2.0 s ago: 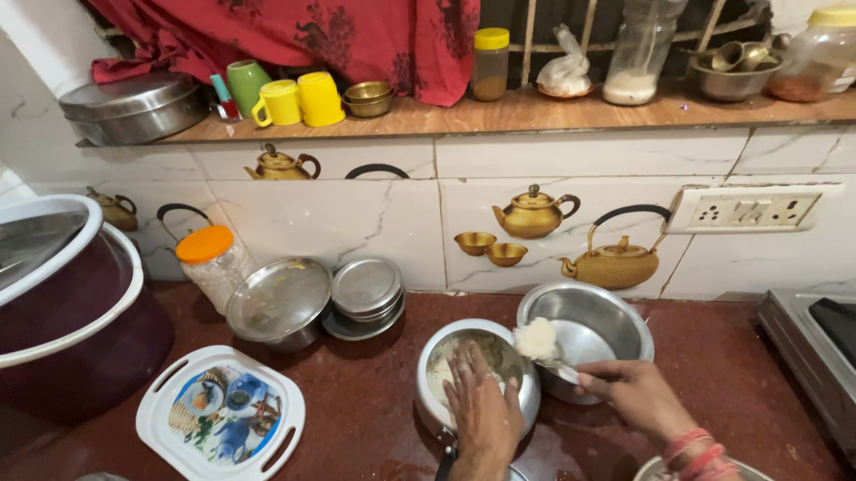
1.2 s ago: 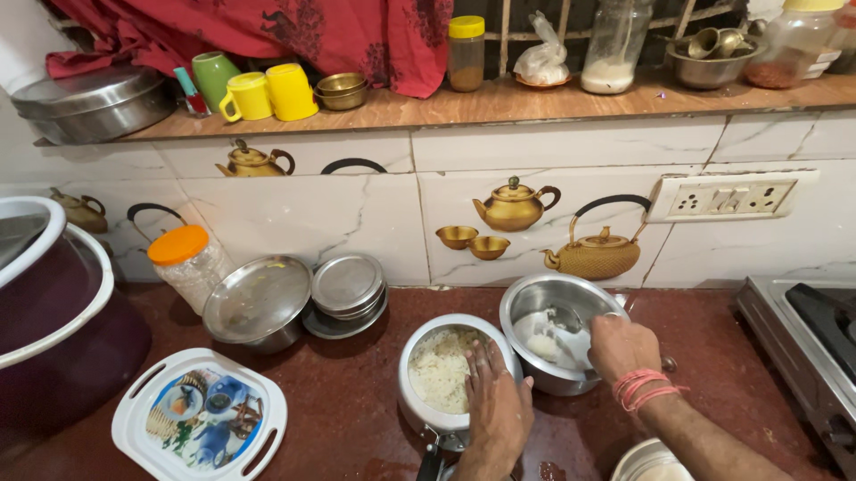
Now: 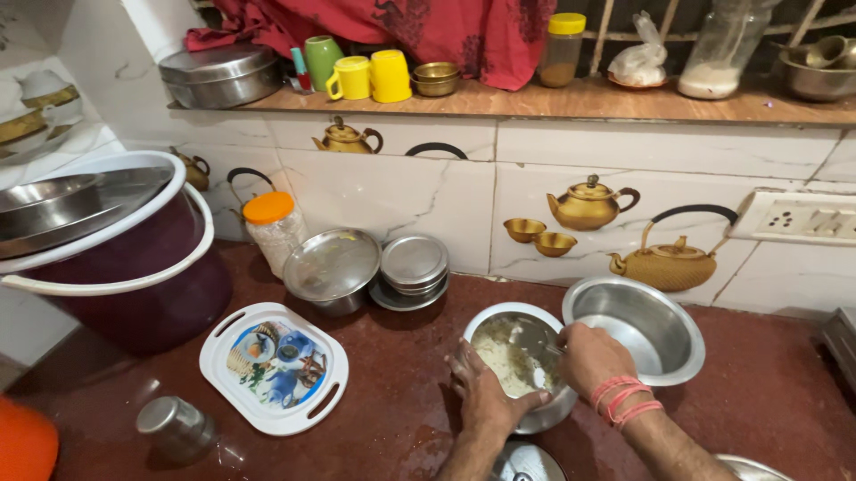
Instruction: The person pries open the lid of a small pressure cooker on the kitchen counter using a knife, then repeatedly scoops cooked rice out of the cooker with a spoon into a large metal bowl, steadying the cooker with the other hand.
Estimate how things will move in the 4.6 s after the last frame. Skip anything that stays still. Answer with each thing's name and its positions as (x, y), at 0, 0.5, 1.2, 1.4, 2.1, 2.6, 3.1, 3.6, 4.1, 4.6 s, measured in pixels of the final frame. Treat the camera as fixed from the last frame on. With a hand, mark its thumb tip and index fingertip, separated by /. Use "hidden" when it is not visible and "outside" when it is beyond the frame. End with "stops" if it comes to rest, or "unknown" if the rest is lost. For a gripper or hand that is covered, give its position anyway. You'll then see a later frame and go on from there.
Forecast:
metal serving spoon: (548, 346) (546, 354) (533, 349) (530, 350) (504, 354) (510, 354) (536, 358) (548, 360) (554, 360) (602, 352)
left hand: (550, 401)/(456, 342) (550, 403)/(456, 348) (557, 401)/(454, 341) (557, 400)/(453, 345) (541, 404)/(453, 344) (548, 399)/(454, 341) (553, 404)/(460, 339) (551, 409)/(459, 338) (554, 411)/(470, 331) (554, 410)/(479, 326)
right hand: (563, 363)/(561, 346) (564, 361)/(568, 352) (549, 349)/(556, 343) (546, 347)/(552, 343) (513, 361)/(512, 353) (524, 363)/(525, 355) (557, 370)/(555, 366) (571, 377)/(570, 375) (578, 376)/(574, 373) (630, 373)/(625, 366)

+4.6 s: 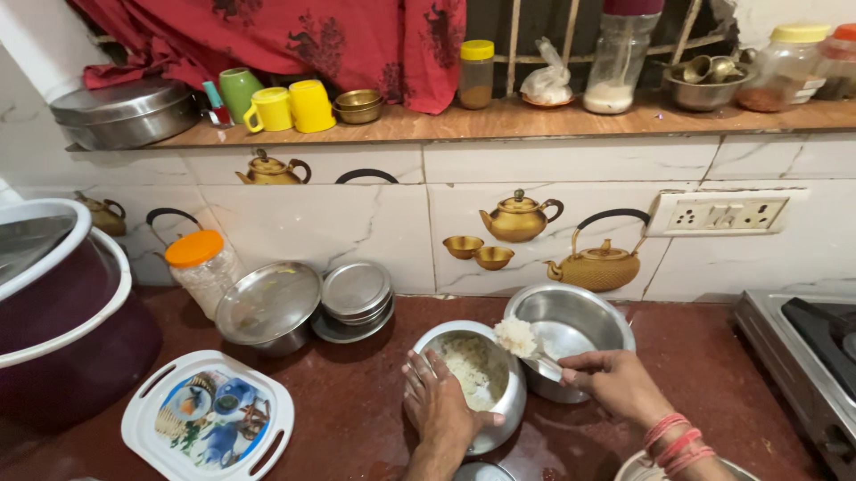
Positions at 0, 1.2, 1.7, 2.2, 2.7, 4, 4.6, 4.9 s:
metal serving spoon: (542, 358) (578, 330) (521, 365) (491, 373) (480, 360) (470, 366) (474, 358) (478, 363)
left hand: (502, 424)/(422, 348) (500, 427)/(410, 359) (496, 426)/(403, 369) (498, 430)/(403, 370) (489, 429)/(407, 373) (492, 424)/(404, 369) stops
right hand: (568, 375)/(564, 368) (590, 339)/(591, 332) (545, 380)/(550, 365) (512, 371)/(512, 362) (502, 370)/(504, 367) (492, 371)/(491, 369) (498, 372)/(497, 368) (495, 368)/(496, 362)

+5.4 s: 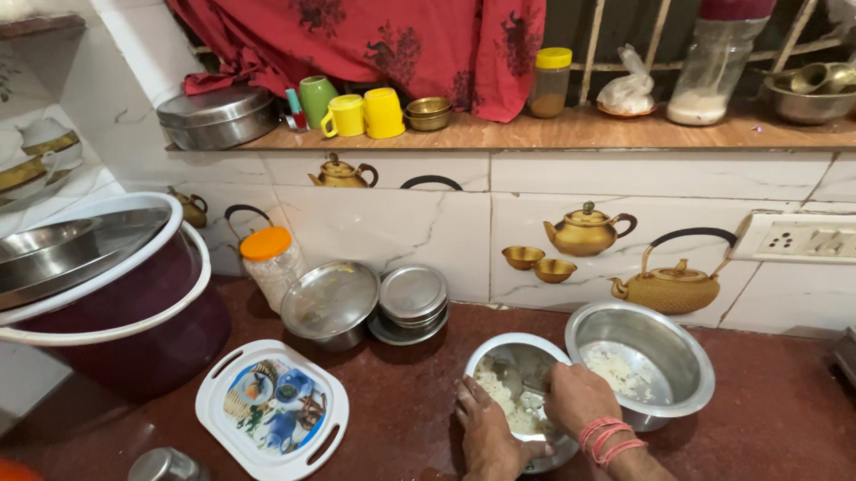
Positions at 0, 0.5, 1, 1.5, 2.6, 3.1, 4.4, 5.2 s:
small aluminium pressure cooker: (523, 398) (521, 400) (521, 400) (519, 398) (528, 401) (528, 402) (523, 388) (536, 386)
metal serving spoon: (539, 387) (519, 391) (511, 390) (526, 388) (557, 414) (567, 417) (668, 365) (649, 362)
left hand: (553, 454)/(460, 377) (551, 455)/(460, 379) (556, 453)/(459, 379) (550, 451)/(455, 377) (557, 460)/(472, 366) (558, 461)/(477, 366) (600, 420)/(575, 345) (559, 429)/(481, 338)
right hand: (556, 390)/(558, 386) (538, 400)/(535, 393) (525, 401)/(530, 393) (549, 404)/(554, 397) (583, 440)/(589, 437) (595, 441)/(600, 438) (693, 386)/(690, 373) (694, 396)/(690, 386)

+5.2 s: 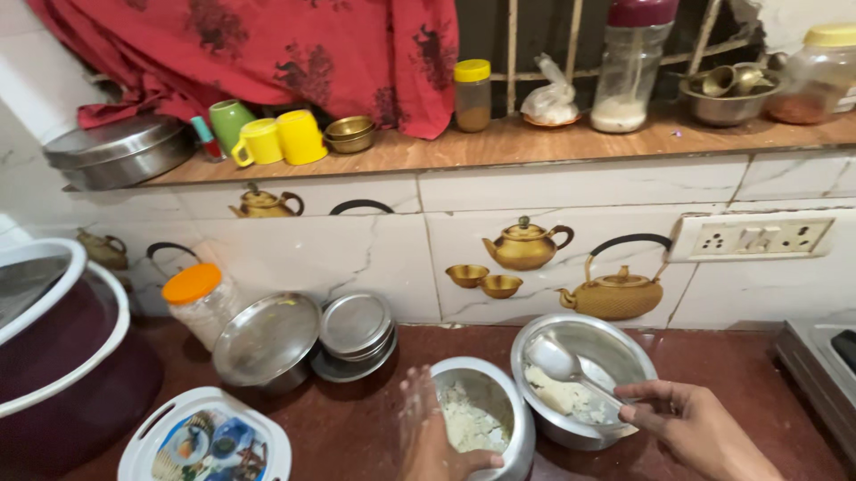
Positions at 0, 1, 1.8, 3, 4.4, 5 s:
small aluminium pressure cooker: (473, 420) (462, 424) (465, 429) (468, 433) (463, 450) (461, 462)
metal serving spoon: (586, 382) (486, 398) (480, 403) (474, 410) (454, 427) (481, 434)
left hand: (497, 465)/(417, 371) outside/(397, 404) outside/(398, 404) (383, 466)/(391, 456) (396, 408)/(366, 417) (386, 427)/(337, 428)
right hand: (629, 416)/(626, 405) (508, 406)/(509, 408) (499, 420)/(498, 420) (513, 416)/(497, 402) (493, 425)/(488, 407) (523, 437)/(518, 426)

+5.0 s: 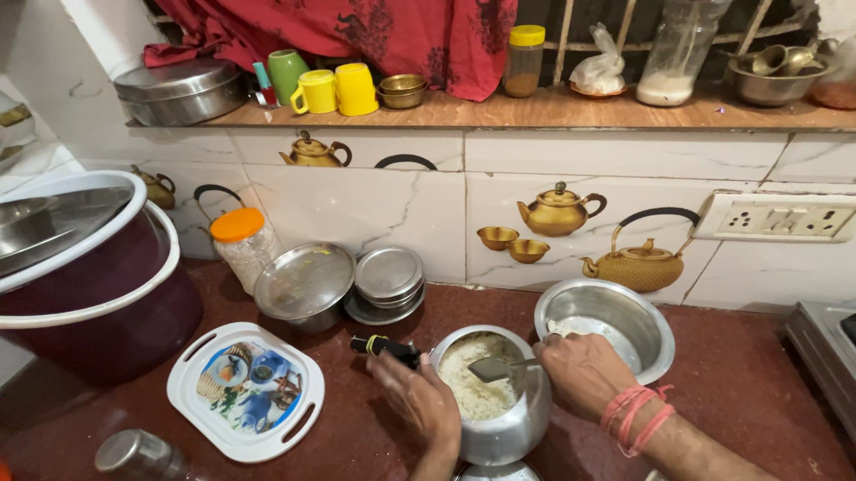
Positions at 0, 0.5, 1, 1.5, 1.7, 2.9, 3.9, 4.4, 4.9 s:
small aluminium pressure cooker: (491, 391) (488, 389) (483, 380) (488, 376) (474, 374) (467, 381) (467, 373) stops
metal serving spoon: (515, 365) (512, 378) (515, 370) (508, 376) (512, 383) (491, 357) (453, 365) (455, 358) (455, 355)
left hand: (423, 357)/(378, 355) (442, 355)/(452, 323) (445, 383)/(434, 357) (410, 386)/(419, 360) (400, 357)/(407, 350) (440, 433)/(418, 334) (444, 429)/(412, 330) (448, 424)/(412, 327) (452, 419)/(412, 324)
right hand: (554, 369)/(550, 360) (563, 383)/(553, 372) (568, 383)/(549, 370) (562, 401)/(543, 376) (560, 407)/(548, 385) (525, 375)/(523, 362) (480, 378)/(474, 381) (468, 372)/(463, 368) (468, 375)/(466, 362)

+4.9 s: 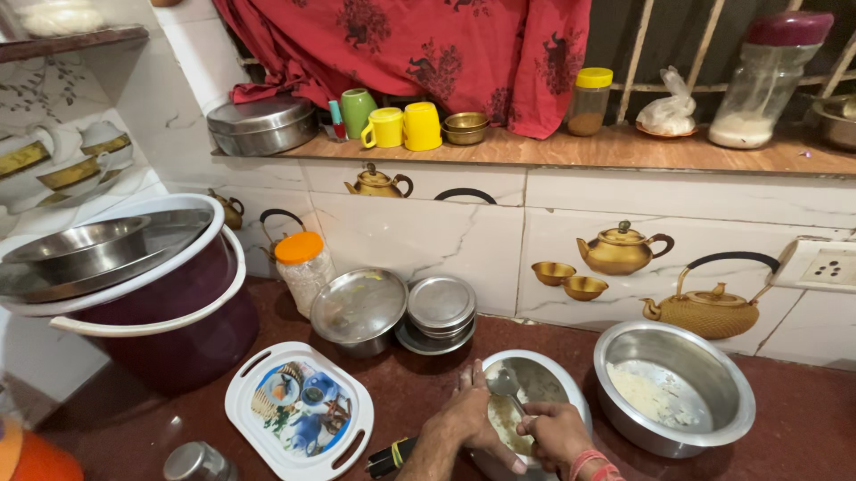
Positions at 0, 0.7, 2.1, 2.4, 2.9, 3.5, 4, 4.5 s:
small aluminium pressure cooker: (530, 414) (531, 420) (571, 420) (569, 420) (568, 409) (562, 411) (565, 431) (565, 428)
metal serving spoon: (515, 400) (551, 415) (730, 426) (702, 371) (600, 420) (585, 410) (580, 404) (592, 408)
left hand: (516, 473)/(471, 363) (518, 478)/(475, 362) (567, 477)/(526, 362) (564, 476)/(525, 362) (552, 447)/(519, 356) (553, 433)/(513, 355) outside/(511, 363) outside/(508, 365)
right hand: (530, 423)/(525, 408) (578, 448)/(562, 431) outside/(765, 405) (744, 427)/(736, 392) (632, 440)/(619, 418) (611, 429)/(604, 414) (606, 423)/(595, 411) (623, 432)/(610, 411)

